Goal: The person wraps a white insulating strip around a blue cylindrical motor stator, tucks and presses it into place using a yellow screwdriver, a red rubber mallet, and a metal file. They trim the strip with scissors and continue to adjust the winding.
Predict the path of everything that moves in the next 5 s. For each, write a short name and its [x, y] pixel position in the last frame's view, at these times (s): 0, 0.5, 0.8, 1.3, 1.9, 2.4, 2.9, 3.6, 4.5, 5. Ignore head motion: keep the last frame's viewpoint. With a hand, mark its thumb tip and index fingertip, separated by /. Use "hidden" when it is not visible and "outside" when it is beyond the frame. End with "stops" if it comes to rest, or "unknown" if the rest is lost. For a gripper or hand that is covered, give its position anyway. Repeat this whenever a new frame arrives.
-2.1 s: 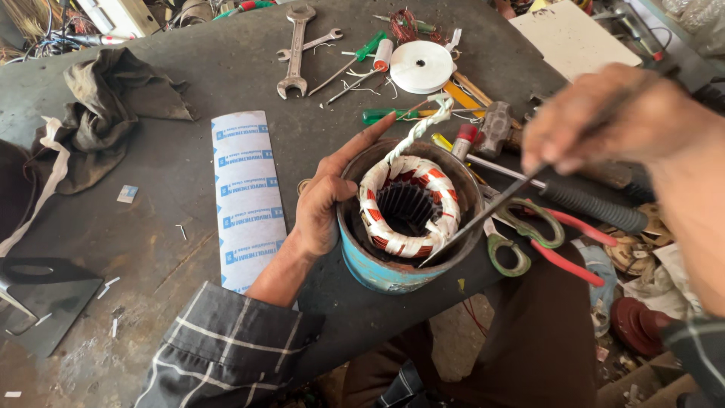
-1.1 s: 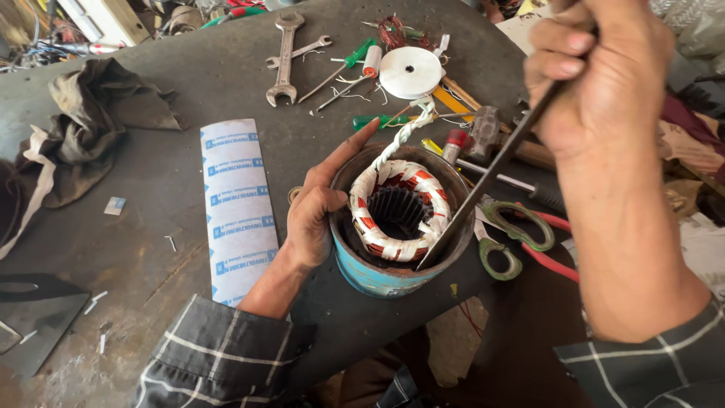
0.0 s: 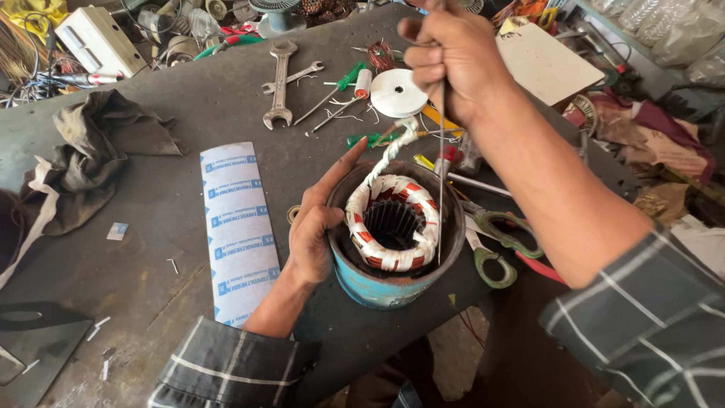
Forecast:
long flat metal file: [442, 142] [440, 134] [447, 109] [389, 95] [494, 62] [603, 243] [569, 165] [540, 212] [554, 225] [534, 196]
right hand: [429, 28]/[440, 8] [415, 32]/[415, 4] outside [343, 31]/[334, 7] outside outside/[723, 277] [706, 164]/[683, 158] [694, 267]/[650, 274] [698, 288]/[666, 286] [655, 263]/[637, 260]

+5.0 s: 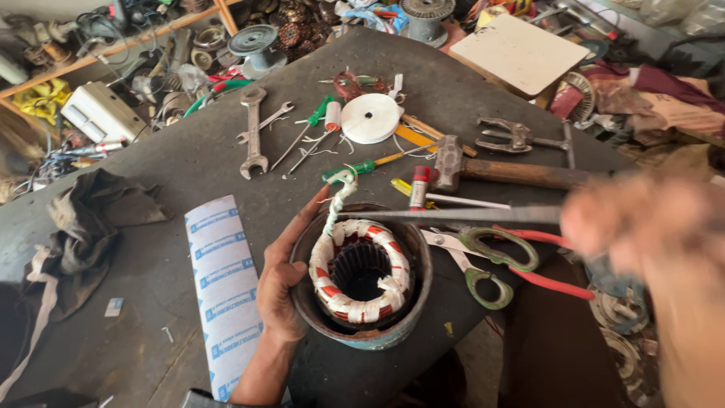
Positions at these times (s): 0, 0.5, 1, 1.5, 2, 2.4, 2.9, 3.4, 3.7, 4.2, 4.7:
blue cylindrical motor stator: [361, 278] [360, 279] [363, 281] [352, 284] [340, 285] [336, 282] [336, 278] [344, 279] stops
long flat metal file: [510, 214] [519, 164] [492, 101] [396, 107] [334, 124] [319, 149] [254, 155] [262, 149] [296, 141] [274, 154] [248, 170]
left hand: [300, 272]/[324, 194] [295, 274]/[324, 191] [295, 275]/[328, 190] [261, 248]/[320, 191] [245, 252]/[316, 194] [249, 247]/[312, 190] [252, 244]/[311, 188] [278, 238]/[317, 187] [284, 235]/[317, 186] [280, 238]/[306, 183] [266, 258]/[300, 186]
right hand: [650, 273]/[629, 272] [623, 161]/[603, 167] [563, 30]/[548, 54] outside/[442, 14] [314, 3]/[296, 21] [268, 23]/[264, 46] [164, 50]/[199, 60] [178, 56]/[215, 61] [225, 12]/[248, 50] [187, 36]/[220, 57] [127, 84]/[122, 99]

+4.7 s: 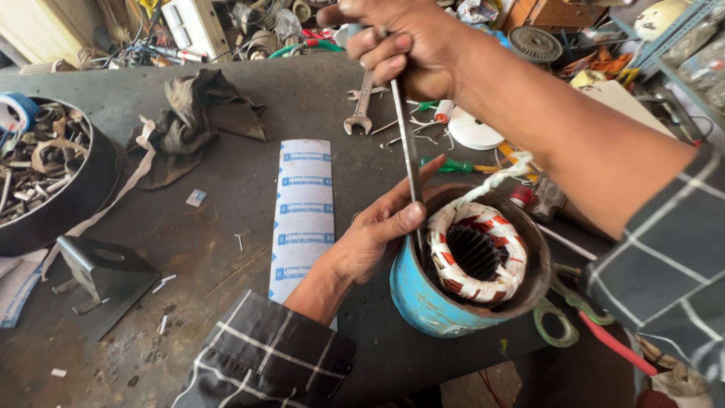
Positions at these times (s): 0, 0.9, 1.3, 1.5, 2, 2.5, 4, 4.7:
blue cylindrical motor stator: [470, 261] [470, 262] [467, 263] [469, 269] [471, 267] [472, 266] [483, 292] outside
long flat metal file: [406, 130] [425, 131] [469, 134] [466, 138] [494, 153] [479, 119] [591, 205] [584, 263]
left hand: [423, 212]/[441, 163] [429, 220]/[444, 166] [434, 217]/[443, 167] [435, 217]/[446, 167] [441, 221]/[446, 169] [437, 218]/[447, 168] [460, 283]/[466, 171] outside/[548, 324]
right hand: [355, 12]/[341, 24] outside/[423, 7] [480, 12]/[473, 13] [491, 25]/[474, 23] [536, 28]/[531, 37] outside/[550, 8] [625, 217]/[603, 224] outside/[575, 344]

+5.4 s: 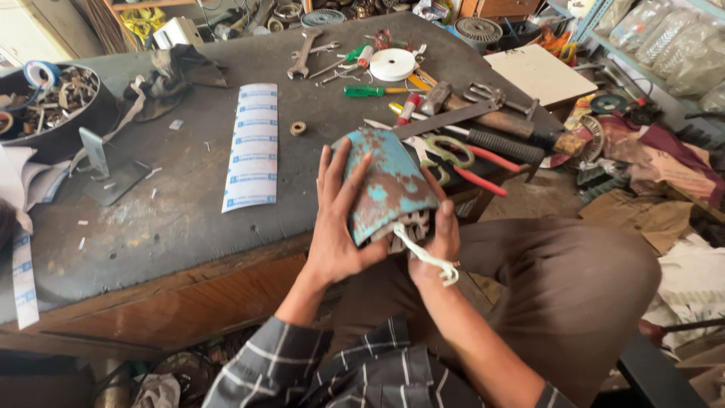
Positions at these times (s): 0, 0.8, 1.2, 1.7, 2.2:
blue cylindrical motor stator: [385, 187] [342, 105] [349, 107] [352, 116] [344, 120]
left hand: [392, 239]/[369, 153] [345, 148]/[346, 73] [357, 143]/[367, 66] [352, 153]/[348, 76] [345, 159]/[338, 78]
right hand: [450, 207]/[422, 168] [403, 106]/[381, 96] [388, 152]/[395, 134] [407, 147]/[404, 127] [399, 146]/[389, 135]

